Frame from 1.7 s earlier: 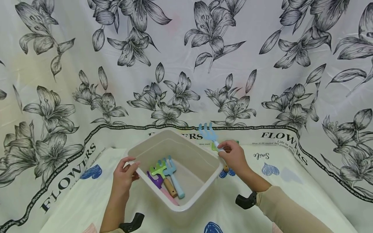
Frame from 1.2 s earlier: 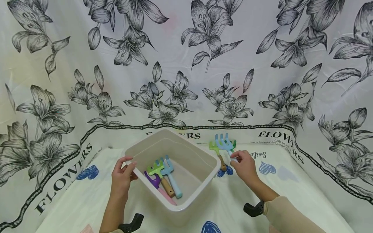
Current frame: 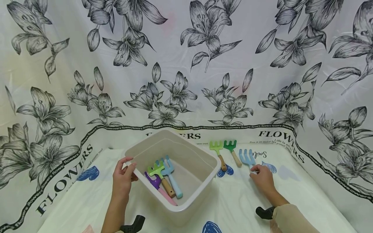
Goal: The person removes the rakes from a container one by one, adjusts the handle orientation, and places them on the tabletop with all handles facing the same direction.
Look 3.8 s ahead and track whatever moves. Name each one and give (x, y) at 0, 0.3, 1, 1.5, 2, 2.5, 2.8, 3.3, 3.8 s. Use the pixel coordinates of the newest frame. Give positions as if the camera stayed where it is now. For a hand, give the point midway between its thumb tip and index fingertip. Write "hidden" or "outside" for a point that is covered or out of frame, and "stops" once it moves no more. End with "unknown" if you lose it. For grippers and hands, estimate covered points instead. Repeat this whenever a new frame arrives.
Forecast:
light blue plastic rake: (251, 166) (251, 167) (250, 166) (249, 160) (249, 157) stops
right hand: (249, 174) (248, 176) (251, 182) (252, 174) (254, 172) (257, 169) (253, 155) (227, 135) (197, 125)

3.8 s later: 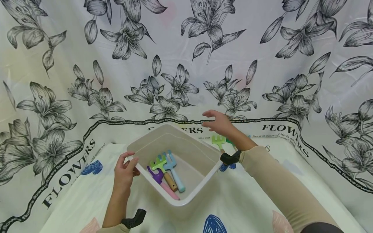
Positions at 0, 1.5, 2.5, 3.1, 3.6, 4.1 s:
light green rake with wooden handle: (164, 172) (164, 172) (164, 172) (165, 170) (166, 164) (167, 157)
right hand: (199, 120) (150, 151) (153, 183) (154, 178) (156, 170) (155, 150)

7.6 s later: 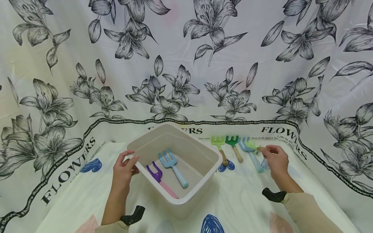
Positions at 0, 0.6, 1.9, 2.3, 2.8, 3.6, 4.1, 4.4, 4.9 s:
light green rake with wooden handle: (259, 149) (273, 156) (265, 152) (265, 152) (266, 152) (263, 149) stops
right hand: (261, 148) (268, 161) (271, 165) (272, 165) (273, 165) (270, 150) (251, 139) (240, 134) (223, 128)

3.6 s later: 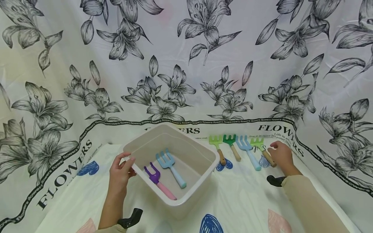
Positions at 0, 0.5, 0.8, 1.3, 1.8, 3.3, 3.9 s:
right hand: (267, 148) (248, 138) (237, 133) (219, 127) (199, 123) (154, 138) (156, 158)

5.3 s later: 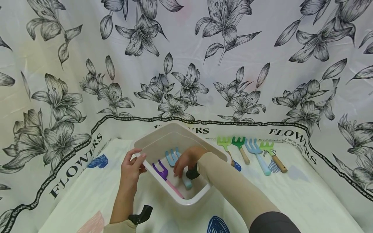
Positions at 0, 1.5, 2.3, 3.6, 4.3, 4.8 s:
light blue plastic rake: (179, 166) (177, 146) (175, 140) (207, 137) (232, 135) (251, 141)
right hand: (170, 175) (170, 138) (171, 128) (228, 127) (249, 136) (260, 141)

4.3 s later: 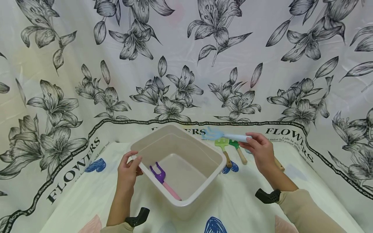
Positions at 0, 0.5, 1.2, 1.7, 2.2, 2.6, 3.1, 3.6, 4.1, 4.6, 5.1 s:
light blue plastic rake: (226, 136) (245, 141) (275, 147) (291, 154) (292, 155) (290, 160) stops
right hand: (243, 136) (255, 141) (281, 145) (296, 152) (308, 165) (307, 178) (308, 176) (291, 158) (254, 143) (225, 142) (203, 140)

